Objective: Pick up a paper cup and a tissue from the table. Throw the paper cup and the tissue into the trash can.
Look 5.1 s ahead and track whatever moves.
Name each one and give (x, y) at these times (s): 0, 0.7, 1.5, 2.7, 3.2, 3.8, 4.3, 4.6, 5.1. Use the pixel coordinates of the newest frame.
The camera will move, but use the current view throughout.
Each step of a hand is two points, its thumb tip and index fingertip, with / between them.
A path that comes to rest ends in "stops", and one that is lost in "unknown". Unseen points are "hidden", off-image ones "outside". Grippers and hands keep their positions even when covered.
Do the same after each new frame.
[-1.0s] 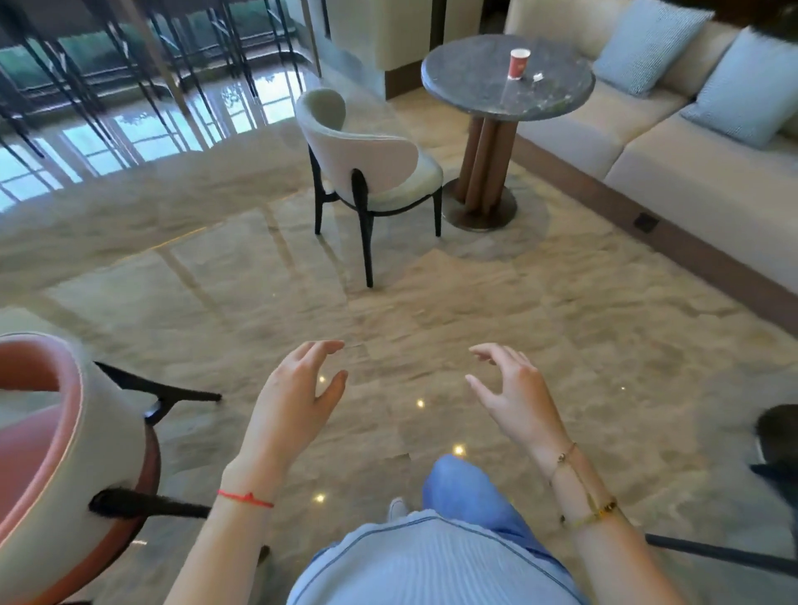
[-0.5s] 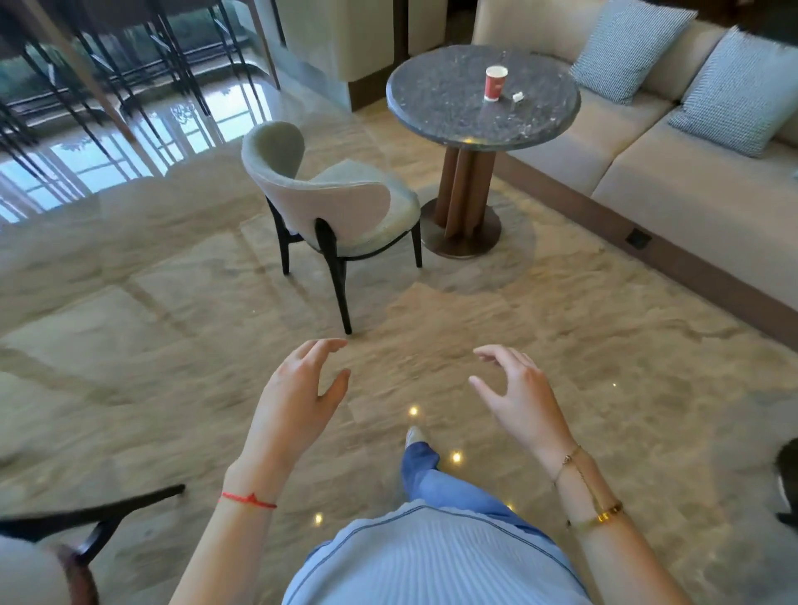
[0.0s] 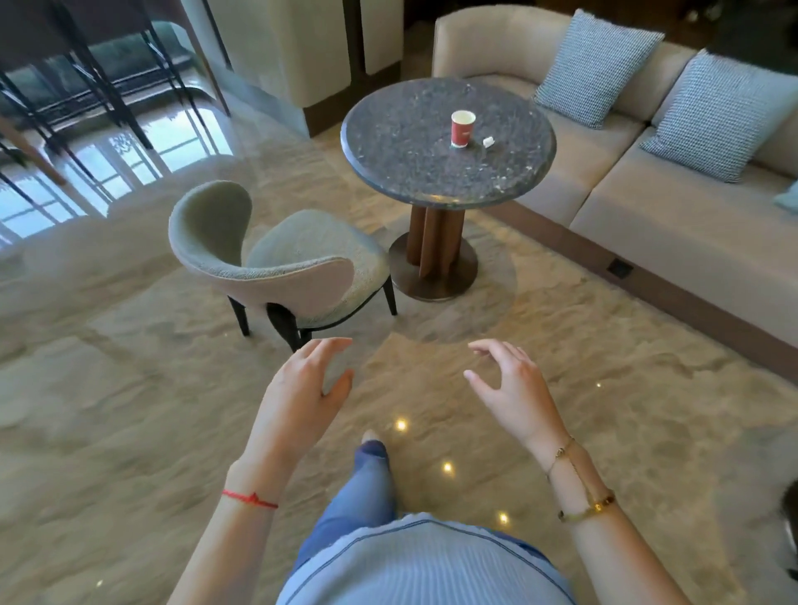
red paper cup: (461, 129) (461, 129) (461, 129) (462, 115) (458, 119) (484, 147) (457, 218) (424, 288) (444, 443)
crumpled white tissue: (487, 141) (487, 141) (487, 141) (499, 128) (506, 138) (510, 192) (434, 288) (357, 368) (331, 522)
left hand: (350, 375)/(349, 344) (397, 143)/(400, 129) (459, 108)/(452, 87) (464, 113)/(462, 95) (456, 119)/(466, 95) (471, 147)/(499, 126) (436, 216)/(478, 199) (398, 280)/(450, 275) (415, 428)/(477, 456)
right hand: (469, 374)/(470, 349) (461, 176)/(465, 165) (494, 121)/(496, 114) (498, 126)/(498, 124) (502, 138)/(505, 132) (505, 189)/(512, 184) (434, 280)/(444, 276) (365, 357)/(373, 358) (344, 505)/(351, 518)

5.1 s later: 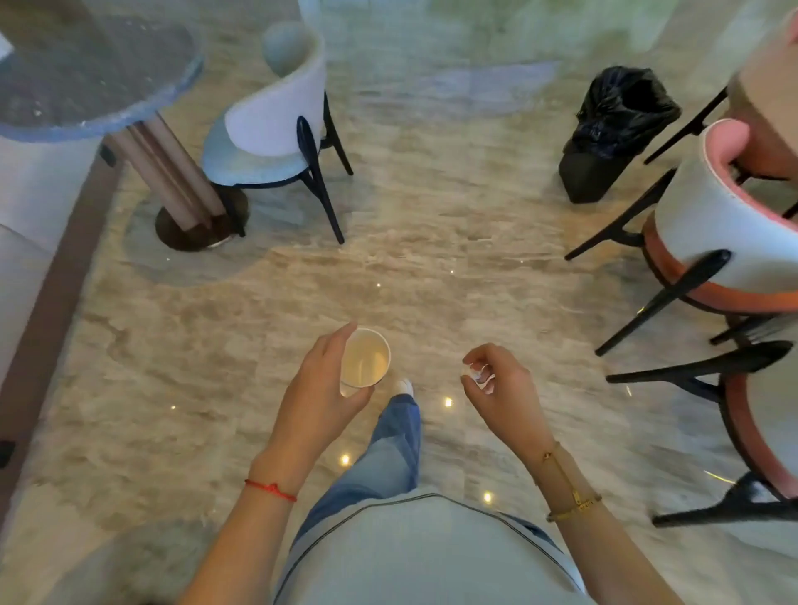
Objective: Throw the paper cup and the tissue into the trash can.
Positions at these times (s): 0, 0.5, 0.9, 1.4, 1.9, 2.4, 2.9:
red paper cup: (364, 358) (443, 165) (514, 99) (603, 20) outside outside outside
crumpled white tissue: (481, 375) (532, 203) (584, 143) (665, 53) (686, 16) outside (706, 16)
left hand: (377, 381)/(355, 321) (453, 180)/(448, 142) (515, 115)/(520, 81) (601, 36)/(607, 1) outside outside (678, 5)/outside
right hand: (466, 379)/(467, 365) (521, 209)/(523, 198) (576, 149)/(579, 141) (657, 60)/(662, 53) (680, 22)/(684, 17) (705, 4)/(708, 1) (705, 18)/(706, 18)

